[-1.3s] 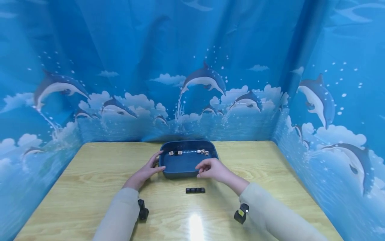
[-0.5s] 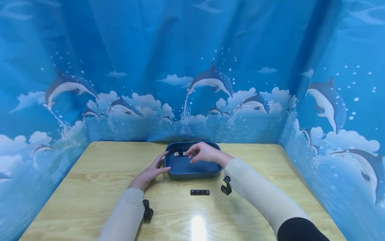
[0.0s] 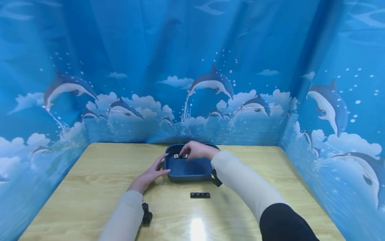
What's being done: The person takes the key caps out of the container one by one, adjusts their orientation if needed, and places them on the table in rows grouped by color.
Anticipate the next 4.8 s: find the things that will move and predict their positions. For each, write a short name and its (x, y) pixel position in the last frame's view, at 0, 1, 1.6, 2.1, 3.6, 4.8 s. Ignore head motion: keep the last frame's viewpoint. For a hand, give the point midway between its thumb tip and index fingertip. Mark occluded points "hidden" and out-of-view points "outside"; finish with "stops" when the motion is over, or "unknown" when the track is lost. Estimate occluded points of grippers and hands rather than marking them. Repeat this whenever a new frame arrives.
black key cap: (181, 156) (181, 157) hidden hidden (212, 176) (214, 195)
right hand: (183, 158) (181, 163) (188, 170) (194, 170) (211, 178) (212, 197)

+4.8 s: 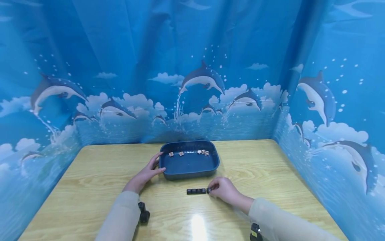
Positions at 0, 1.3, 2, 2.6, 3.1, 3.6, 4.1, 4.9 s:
right hand: (208, 192) (207, 192) (208, 188) (201, 170) (190, 163) (184, 157) (182, 157) (185, 165)

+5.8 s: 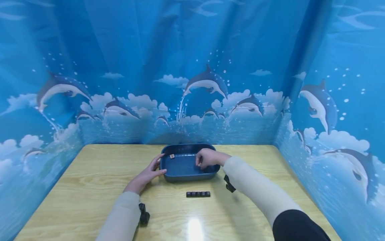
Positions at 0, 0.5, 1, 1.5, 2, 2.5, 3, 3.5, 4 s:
pale pink key cap: (200, 165) (204, 165) (207, 172) (204, 184) (197, 197) (190, 203) stops
right hand: (199, 167) (203, 167) (205, 174) (202, 186) (196, 199) (188, 205) (188, 205) (187, 203) (191, 182)

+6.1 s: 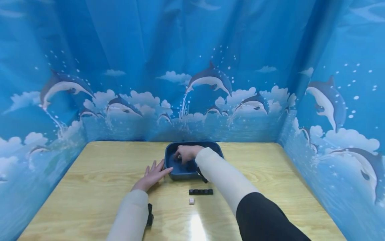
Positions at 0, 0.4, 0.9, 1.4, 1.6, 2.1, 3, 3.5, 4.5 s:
pale pink key cap: (178, 157) (183, 155) (190, 153) (195, 155) (197, 160) (198, 173) (198, 194) (198, 200) (197, 200)
right hand: (178, 162) (184, 164) (187, 156) (193, 158) (195, 162) (196, 176) (197, 197) (197, 202) (196, 202)

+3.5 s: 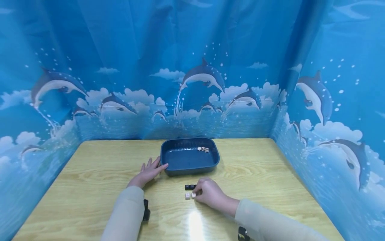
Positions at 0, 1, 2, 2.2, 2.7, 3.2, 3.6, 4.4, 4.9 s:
pale pink key cap: (199, 149) (199, 149) (199, 149) (199, 149) (199, 149) (199, 149) (198, 150) (183, 155) (184, 156)
pale pink key cap: (203, 149) (203, 149) (203, 149) (203, 149) hidden hidden hidden (188, 157) (188, 157)
right hand: (193, 197) (191, 197) (197, 170) (199, 162) (199, 153) (199, 153) (198, 155) (187, 163) (192, 160)

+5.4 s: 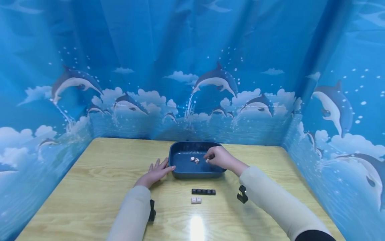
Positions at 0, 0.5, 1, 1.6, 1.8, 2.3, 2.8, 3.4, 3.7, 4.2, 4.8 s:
pale pink key cap: (208, 161) (209, 166) (210, 178) (211, 190) (211, 191) (209, 196) (206, 199) stops
right hand: (205, 161) (206, 166) (208, 179) (208, 192) (207, 193) (206, 198) (205, 201) (203, 202) stops

